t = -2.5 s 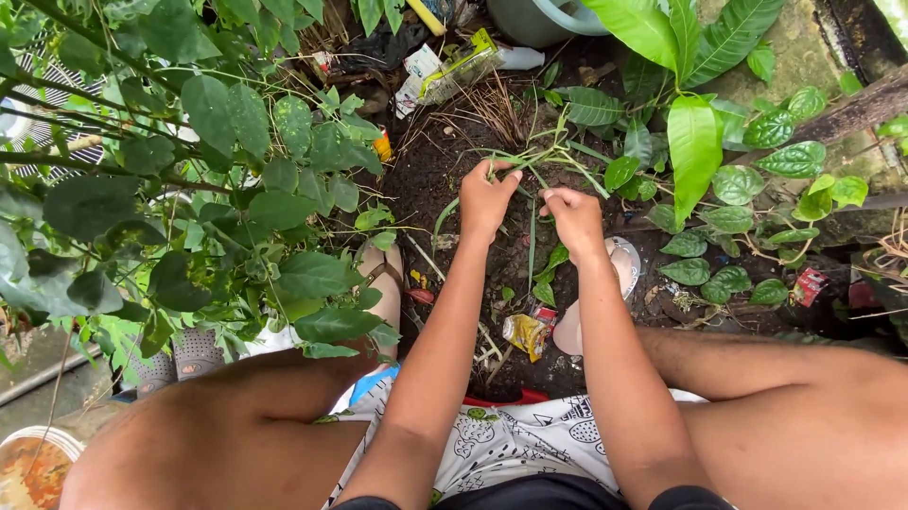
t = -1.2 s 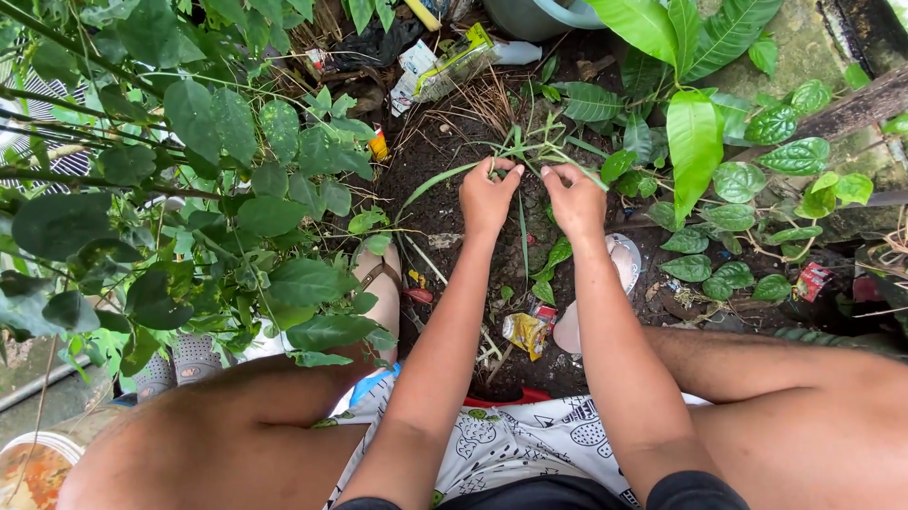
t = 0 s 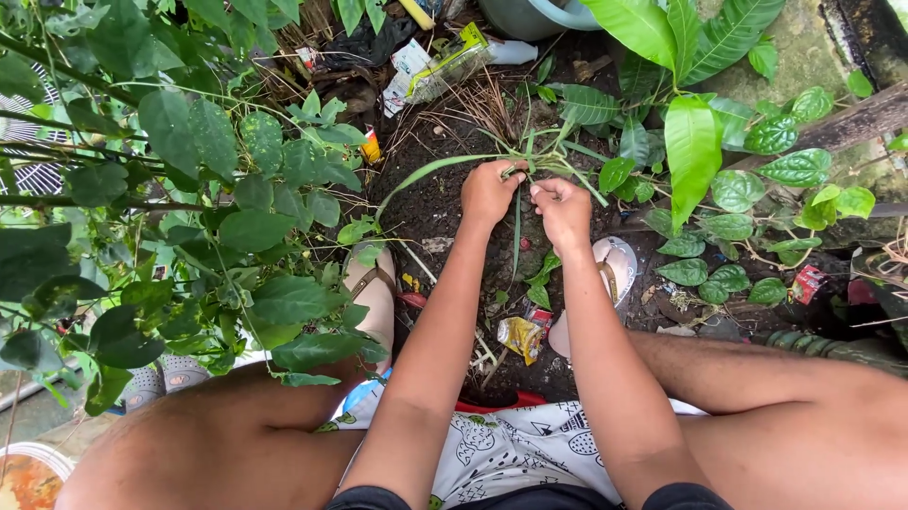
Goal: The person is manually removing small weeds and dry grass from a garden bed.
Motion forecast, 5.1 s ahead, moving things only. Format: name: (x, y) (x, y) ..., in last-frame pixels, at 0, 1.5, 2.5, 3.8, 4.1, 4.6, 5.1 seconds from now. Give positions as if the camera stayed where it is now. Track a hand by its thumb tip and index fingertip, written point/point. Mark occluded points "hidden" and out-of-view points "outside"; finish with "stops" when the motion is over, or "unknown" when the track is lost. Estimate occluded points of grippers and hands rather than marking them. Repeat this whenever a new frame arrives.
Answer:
small bunch of green grass blades: (508, 173) (522, 174) (492, 186) (535, 211) (497, 187) (484, 203) (483, 210)
left hand: (521, 177)/(526, 166) (528, 176)/(533, 165) (521, 183)/(521, 184) (559, 226)/(561, 222) (524, 183)/(529, 189) (488, 160)/(506, 177) (476, 151)/(507, 170)
right hand: (533, 189)/(533, 183) (546, 186)/(543, 182) (590, 190)/(564, 174) (642, 162)/(587, 124) (563, 189)/(576, 145) (564, 193)/(560, 184) (567, 218)/(559, 213)

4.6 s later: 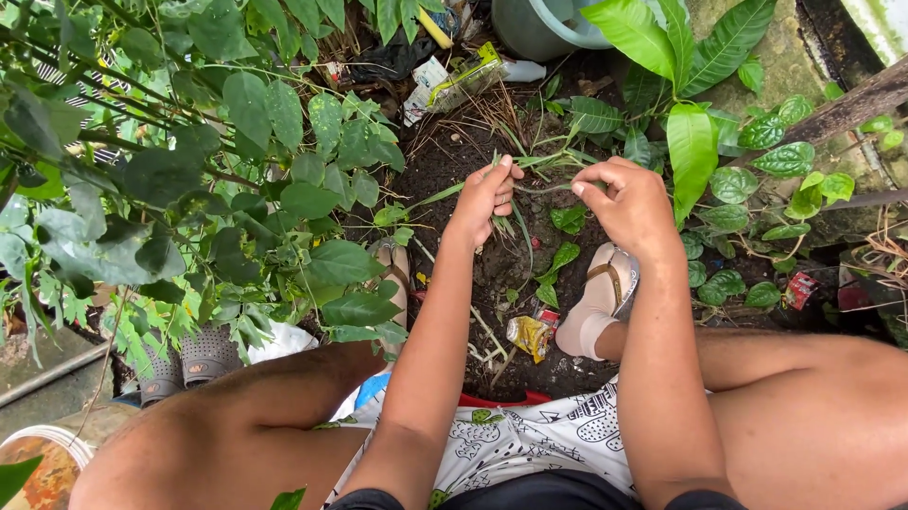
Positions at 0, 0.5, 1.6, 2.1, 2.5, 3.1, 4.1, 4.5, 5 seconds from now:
small bunch of green grass blades: (504, 198) (505, 202) (510, 196) (513, 194) (507, 186) (505, 177) (821, 233) outside outside
left hand: (509, 159)/(524, 176) (497, 152)/(524, 170) (509, 147)/(524, 172) (512, 141)/(523, 157) (493, 139)/(508, 156) (494, 133)/(515, 166) outside/(847, 260) outside outside
right hand: (578, 187)/(574, 179) (583, 204)/(576, 200) (577, 170)/(570, 168) (547, 177)/(539, 167) (537, 192)/(530, 181) (577, 183)/(569, 175) outside outside outside

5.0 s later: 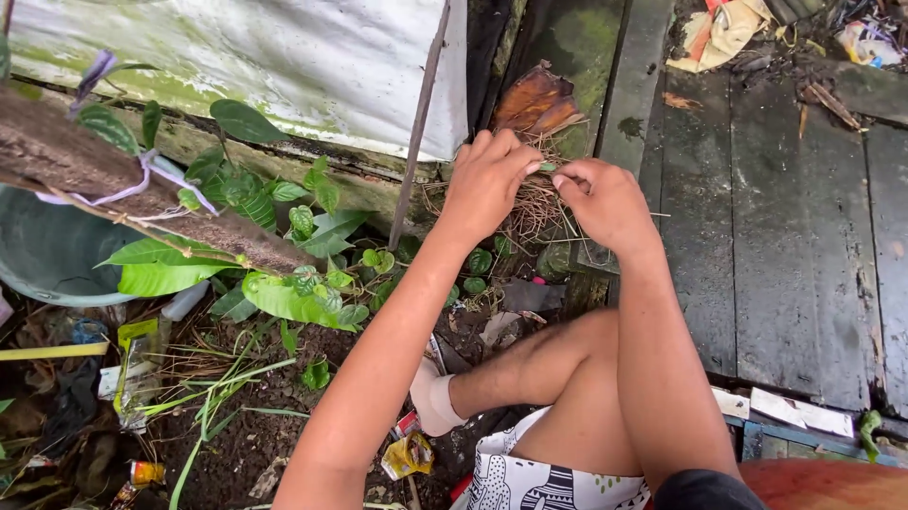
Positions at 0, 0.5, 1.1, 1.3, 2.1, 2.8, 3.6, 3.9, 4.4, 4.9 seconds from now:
small bunch of green grass blades: (546, 167) (545, 179) (546, 176) (543, 183) (516, 158) (516, 158) hidden hidden hidden hidden
left hand: (534, 165)/(537, 167) (539, 186)/(541, 156) (535, 190)/(539, 148) (540, 197)/(537, 162) (500, 198)/(506, 151) (355, 340)/(351, 336) (166, 453)/(178, 429) (172, 451)/(187, 433) (174, 461)/(182, 446) (178, 444)/(177, 436)
right hand: (557, 183)/(554, 177) (565, 192)/(560, 194) (566, 192)/(559, 204) (562, 192)/(560, 204) (545, 204)/(542, 212) (379, 318)/(379, 311) (202, 421)/(223, 406) (210, 427)/(223, 418) (223, 414)/(235, 405) (247, 417)/(256, 413)

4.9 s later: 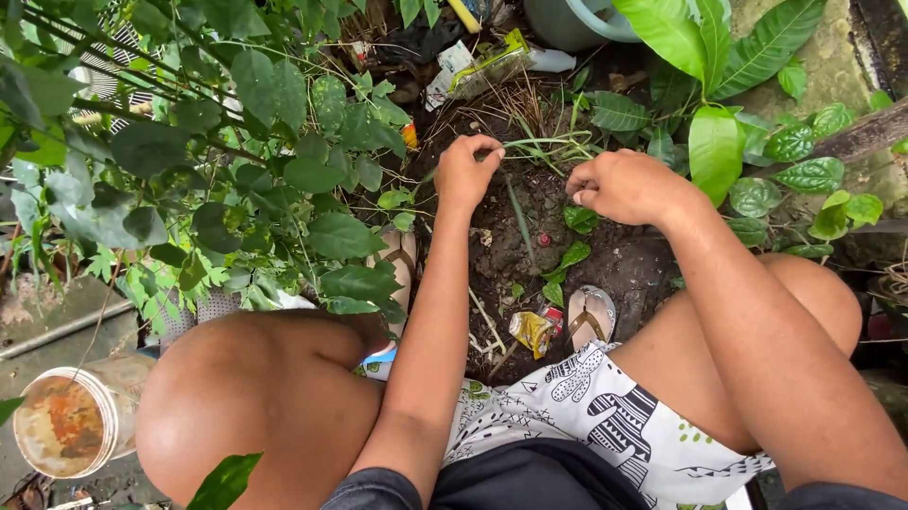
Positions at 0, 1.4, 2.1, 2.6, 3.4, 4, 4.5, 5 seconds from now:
long green grass blades with stem: hidden hidden hidden hidden (565, 140) (565, 140) (551, 104) (518, 118)
left hand: (500, 153)/(501, 147) (518, 132)/(520, 127) (568, 142)/(570, 133) (538, 140)/(543, 141) (552, 136)/(561, 122) (520, 127)/(535, 120) (506, 115)/(526, 111) (494, 103)/(516, 92)
right hand: (580, 198)/(574, 199) (585, 159)/(580, 157) (597, 142)/(588, 133) (665, 74)/(663, 70) (574, 146)/(588, 137) (604, 133)/(596, 127) (598, 121)/(590, 110) (557, 151)/(546, 145)

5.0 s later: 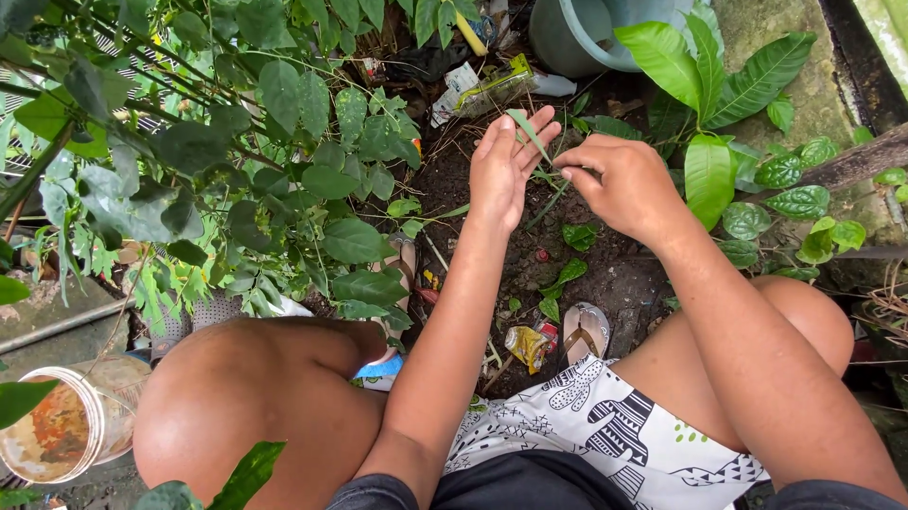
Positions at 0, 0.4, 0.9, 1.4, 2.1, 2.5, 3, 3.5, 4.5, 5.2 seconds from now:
long green grass blades with stem: (529, 135) (508, 125) (550, 139) (551, 148) (553, 146) (542, 148) (510, 130) (478, 139) (601, 121) outside
left hand: (507, 120)/(527, 111) (497, 118)/(524, 117) (538, 129)/(565, 141) (566, 151)/(581, 159) (564, 148)/(589, 159) (562, 143)/(547, 132) (502, 120)/(534, 120) (498, 134)/(503, 150) (654, 105)/(601, 144) outside/(900, 339)
right hand: (566, 168)/(555, 161) (569, 165)/(560, 158) (590, 125)/(590, 120) (598, 120)/(597, 118) (611, 103)/(611, 99) (604, 102)/(604, 98) (564, 156)/(555, 144) (606, 133)/(604, 127) (703, 164)/(700, 147) outside

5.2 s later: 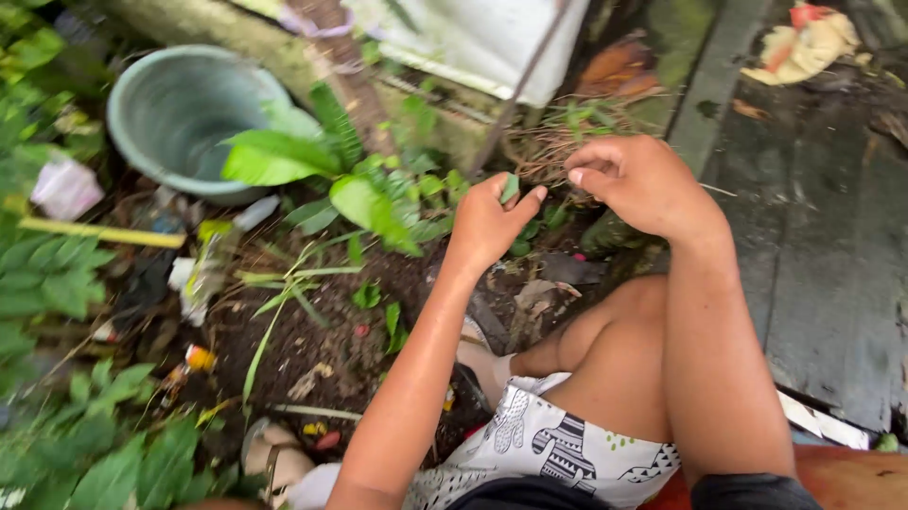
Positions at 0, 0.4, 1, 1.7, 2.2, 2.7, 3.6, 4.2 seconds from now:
long green grass blades with stem: (509, 188) (598, 120) (583, 78) (592, 105) (592, 105) (592, 105) hidden hidden
left hand: (541, 193)/(510, 217) (588, 109)/(590, 124) (618, 127)/(622, 92) (574, 147)/(580, 143) (463, 198)/(469, 198) (341, 226)/(344, 246) (206, 299)/(219, 285) (241, 349)/(239, 336)
right hand: (580, 177)/(568, 165) (651, 131)/(640, 118) (653, 152)/(641, 143) (627, 148)/(615, 157) (509, 180)/(513, 191) (357, 197)/(368, 205) (284, 233)/(284, 234) (276, 283)/(279, 282)

